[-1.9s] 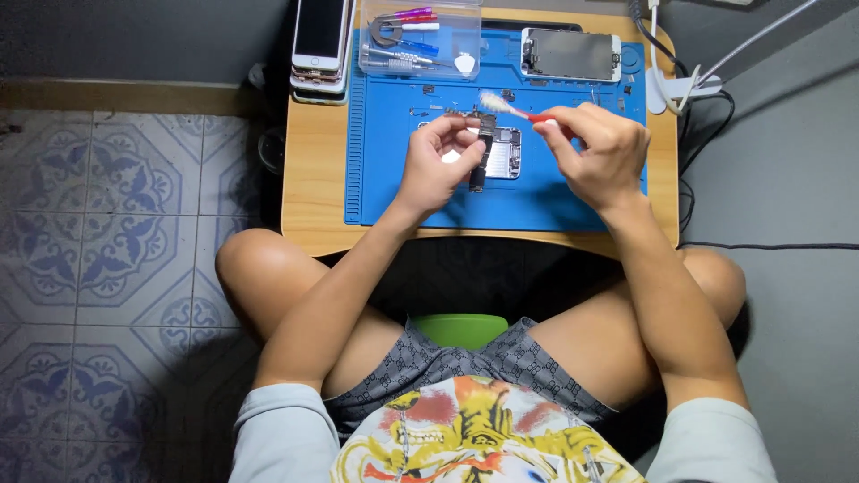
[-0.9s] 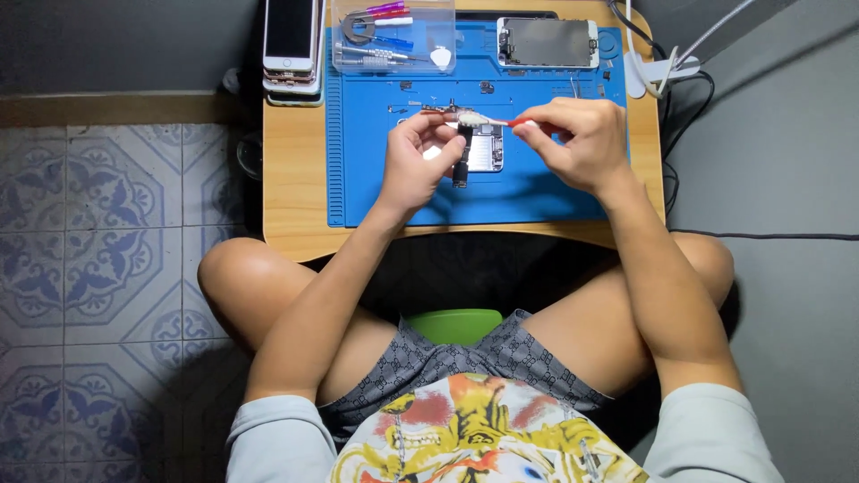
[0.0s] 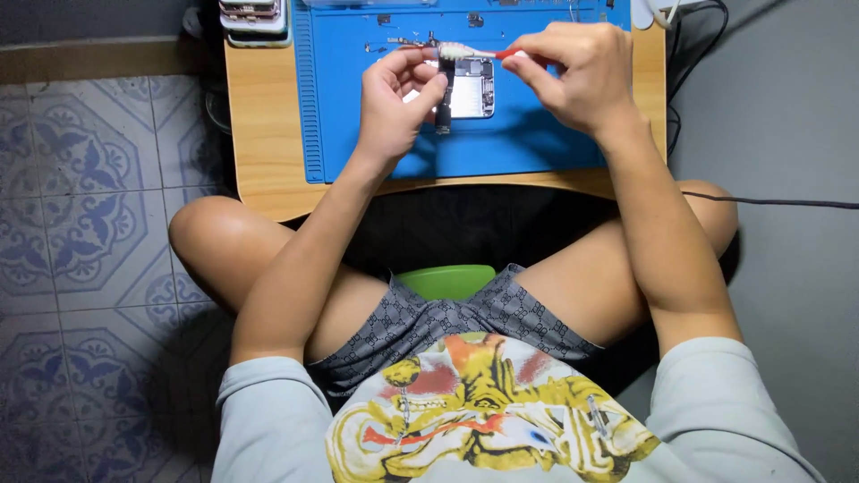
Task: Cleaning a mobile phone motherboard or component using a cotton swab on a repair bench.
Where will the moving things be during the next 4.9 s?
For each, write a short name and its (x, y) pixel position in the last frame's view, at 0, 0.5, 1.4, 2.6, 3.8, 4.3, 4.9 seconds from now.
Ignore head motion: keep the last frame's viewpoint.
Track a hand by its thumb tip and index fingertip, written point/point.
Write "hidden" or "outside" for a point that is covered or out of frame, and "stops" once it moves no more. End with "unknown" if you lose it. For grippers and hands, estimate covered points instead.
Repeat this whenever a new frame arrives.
right hand: (509, 52)/(509, 52) (507, 57)/(508, 57) (509, 69)/(509, 66) (502, 66)/(505, 63) (506, 55)/(512, 54) (501, 53)/(509, 53) (506, 74)/(506, 67)

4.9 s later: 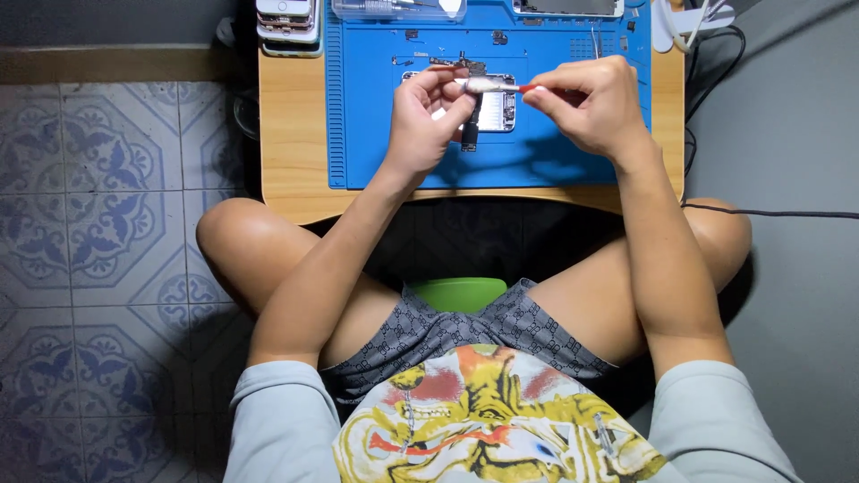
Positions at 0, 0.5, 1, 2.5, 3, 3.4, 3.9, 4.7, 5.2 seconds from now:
red and white toothbrush: (526, 89) (538, 71) (536, 79) (529, 113) (550, 65) (708, 8) (671, 61) (642, 66) (642, 66)
phone motherboard: (471, 110) (476, 102) (474, 110) (466, 106) (456, 105) (454, 94) (430, 81) (378, 75) (356, 64)
curved metal tweezers: (596, 44) (596, 44) (596, 44) (596, 44) (596, 44) (596, 44) (596, 44) (585, 52) (540, 32)
left hand: (469, 101)/(469, 71) (473, 99)/(472, 67) (472, 102)/(472, 76) (459, 93)/(459, 75) (446, 82)/(441, 78) (444, 76)/(430, 43) (417, 69)/(394, 38) (372, 53)/(375, 29) (335, 44)/(359, 13)
right hand: (528, 91)/(528, 84) (533, 76)/(536, 73) (529, 84)/(533, 83) (524, 124)/(525, 120) (542, 70)/(550, 73) (694, 23)/(703, 27) (667, 82)/(673, 80) (598, 62)/(611, 63) (584, 60)/(591, 52)

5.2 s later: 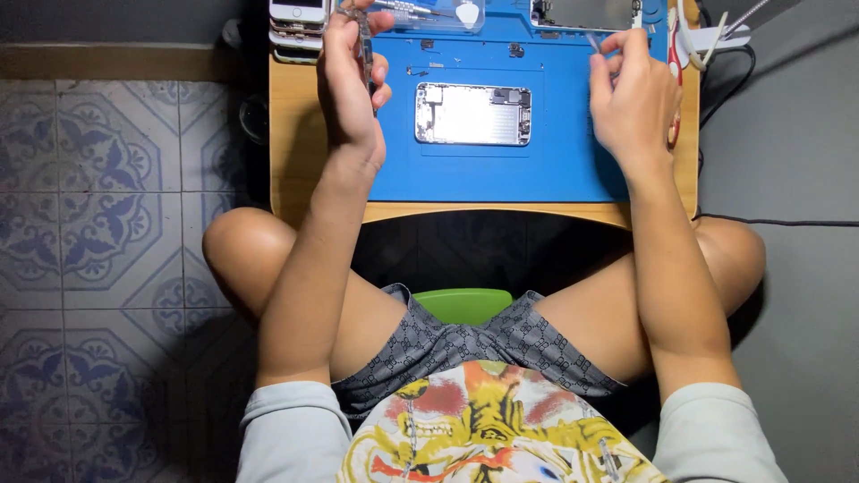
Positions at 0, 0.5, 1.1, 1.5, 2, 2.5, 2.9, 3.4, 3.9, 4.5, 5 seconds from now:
phone motherboard: (365, 51) (366, 53) (390, 68) (392, 68) (396, 73) (404, 77) (448, 97) (435, 104) (462, 128) (469, 123) (470, 126)
curved metal tweezers: (596, 47) (430, 78) (431, 80) (435, 77) (433, 79) (528, 69) (526, 99) (535, 99) (565, 104) (585, 88) (575, 96)
small black flex cable: (417, 71) (417, 71) (417, 71) (417, 71) (425, 77) (496, 57) (487, 67) (474, 68) (507, 109) (521, 98) (517, 105)
left hand: (344, 29)/outside (346, 19)/outside (372, 36)/(391, 3) (372, 37)/(393, 8) (383, 42)/(397, 9) (398, 61)/(417, 39) (471, 94)/(478, 90) (460, 90)/(466, 94) (491, 118)/(495, 121) (487, 124)/(489, 102) (487, 125)/(487, 110)
right hand: (601, 58)/(608, 50) (460, 84)/(455, 69) (460, 87)/(454, 71) (465, 82)/(460, 70) (464, 84)/(460, 68) (529, 81)/(521, 68) (509, 120)/(501, 111) (514, 125)/(504, 117) (507, 125)/(509, 124) (518, 121)/(517, 118) (511, 126)/(512, 125)

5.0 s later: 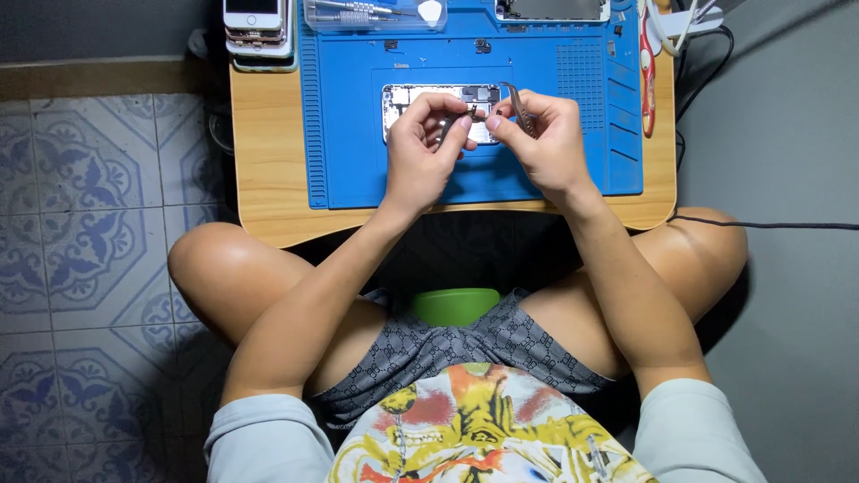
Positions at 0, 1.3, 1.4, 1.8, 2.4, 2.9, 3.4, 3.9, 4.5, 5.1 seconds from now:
phone motherboard: (448, 127) (448, 130) (448, 130) (446, 131) (441, 132) (441, 131) (444, 132) (441, 129) (451, 139) (525, 81)
curved metal tweezers: (521, 110) (517, 111) (517, 112) (517, 114) (516, 120) (519, 115) (519, 114) (514, 110) (475, 136) (570, 99)
left hand: (466, 125)/(464, 109) (468, 124)/(464, 112) (468, 123)/(462, 111) (469, 123)/(462, 110) (467, 122)/(461, 111) (462, 129)/(457, 112) (466, 132)/(460, 113) (464, 125)/(456, 108) (451, 106)/(445, 88) (430, 87)/(422, 52)
right hand: (490, 124)/(491, 123) (485, 125)/(492, 132) (485, 125)/(492, 133) (485, 125)/(490, 133) (484, 124)/(488, 131) (488, 125)/(492, 124) (488, 123)/(492, 125) (487, 122)/(488, 123) (462, 141)/(457, 172) (533, 104)/(526, 107)

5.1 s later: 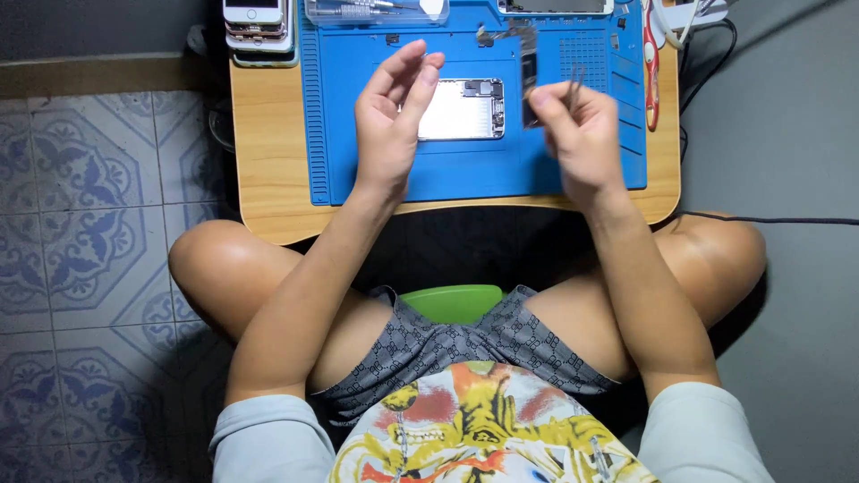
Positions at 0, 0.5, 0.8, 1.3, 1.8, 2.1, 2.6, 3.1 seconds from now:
phone motherboard: (529, 72) (562, 84) (562, 87) (559, 89) (553, 88) (553, 78) stops
curved metal tweezers: (573, 94) (590, 97) (590, 97) (587, 88) (580, 88) (603, 62) (588, 81) (538, 77)
left hand: (434, 81)/(425, 46) (444, 152)/(436, 110) (434, 154)/(425, 114) (436, 154)/(429, 117) (439, 163)/(430, 119) (436, 159)/(428, 123) (439, 167)/(430, 120) (443, 162)/(447, 129)
right hand: (536, 99)/(529, 102) (572, 94)/(577, 102) (569, 96)/(581, 113) (566, 91)/(578, 104) (560, 90)/(575, 100) (599, 63)/(600, 40) (559, 82)/(564, 64) (500, 72)/(498, 72)

